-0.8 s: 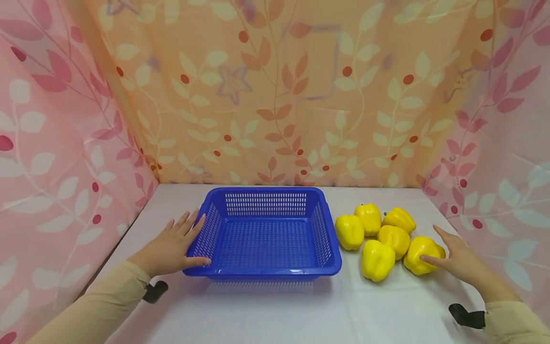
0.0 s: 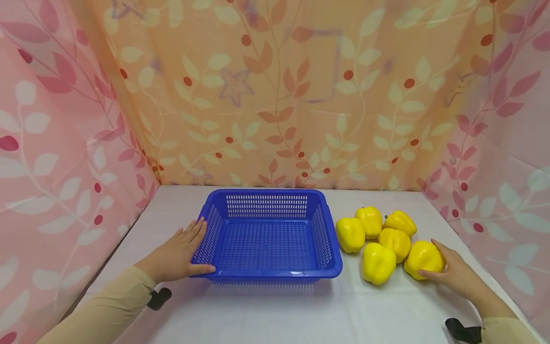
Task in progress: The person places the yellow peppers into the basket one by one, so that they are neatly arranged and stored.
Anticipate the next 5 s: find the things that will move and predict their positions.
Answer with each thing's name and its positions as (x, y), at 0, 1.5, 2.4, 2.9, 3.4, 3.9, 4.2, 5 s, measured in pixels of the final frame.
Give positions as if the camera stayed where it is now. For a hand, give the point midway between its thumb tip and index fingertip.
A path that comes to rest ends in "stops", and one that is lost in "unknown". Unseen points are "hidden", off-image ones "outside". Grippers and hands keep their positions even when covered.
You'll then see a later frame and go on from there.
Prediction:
yellow bell pepper: (424, 261) (425, 258) (430, 248) (430, 239) (420, 229) (396, 220) (381, 215) (347, 205)
right hand: (428, 256) (428, 259) (433, 250) (435, 241) (423, 232) (398, 221) (384, 216) (347, 205)

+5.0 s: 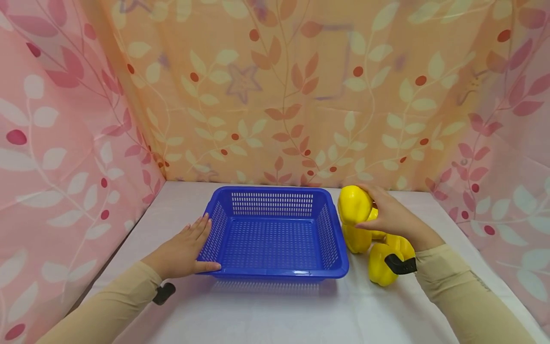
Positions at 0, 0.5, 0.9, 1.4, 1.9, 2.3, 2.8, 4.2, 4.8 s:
yellow bell pepper: (354, 204) (335, 201) (319, 201) (304, 199) (287, 201) (272, 204) (257, 208) (244, 222) (246, 224)
right hand: (354, 205) (334, 201) (317, 201) (302, 199) (285, 204) (270, 206) (255, 209) (243, 224) (246, 223)

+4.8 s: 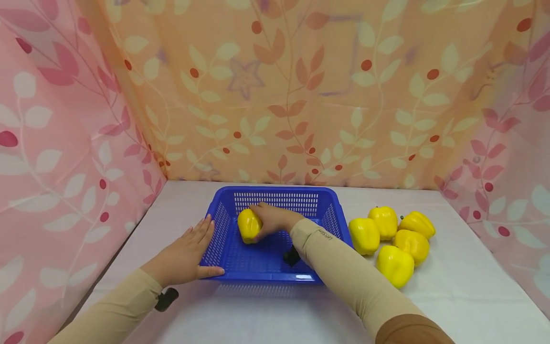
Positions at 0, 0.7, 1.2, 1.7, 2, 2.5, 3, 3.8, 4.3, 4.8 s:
right hand: (250, 225) (250, 220) (251, 216) (250, 208) (251, 206) (257, 201) (268, 200) (300, 203) (323, 205) (352, 216)

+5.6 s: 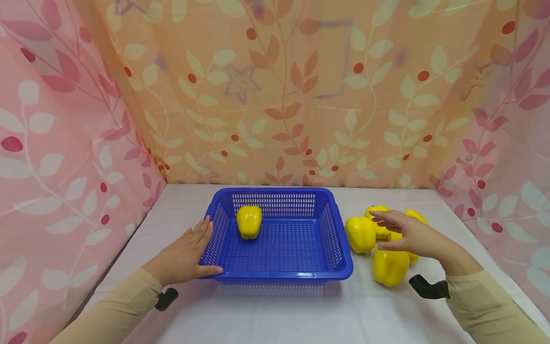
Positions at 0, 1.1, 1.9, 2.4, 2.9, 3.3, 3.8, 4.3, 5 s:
yellow bell pepper: (390, 266) (390, 266) (387, 264) (387, 265) (389, 265) (384, 265) stops
right hand: (373, 232) (391, 252) (383, 253) (386, 255) (396, 261) (392, 262) (385, 263) stops

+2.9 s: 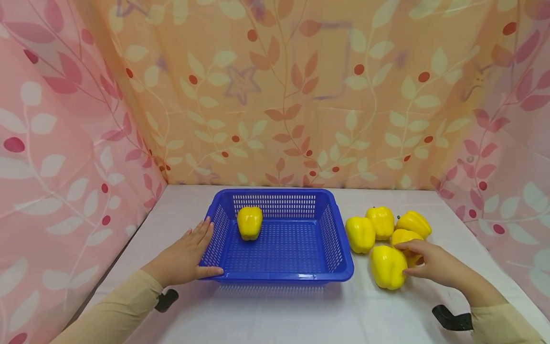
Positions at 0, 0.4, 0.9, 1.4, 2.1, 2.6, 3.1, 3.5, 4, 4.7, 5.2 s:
yellow bell pepper: (389, 268) (385, 268) (382, 267) (381, 266) (384, 264) (386, 254) (385, 239) (379, 229) (365, 219) (340, 211) (322, 208)
right hand: (397, 263) (393, 263) (386, 264) (385, 266) (387, 263) (390, 255) (390, 240) (383, 229) (370, 219) (344, 209) (321, 207)

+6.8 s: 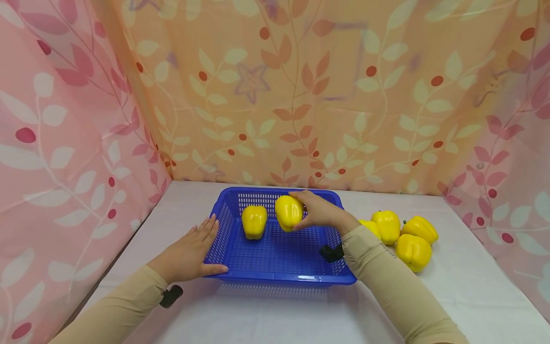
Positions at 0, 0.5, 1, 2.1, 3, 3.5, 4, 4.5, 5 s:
yellow bell pepper: (289, 212) (285, 215) (285, 220) (287, 230) (282, 226) stops
right hand: (289, 212) (285, 215) (284, 220) (288, 228) (283, 225) (280, 224) (280, 222) (280, 213) (286, 207)

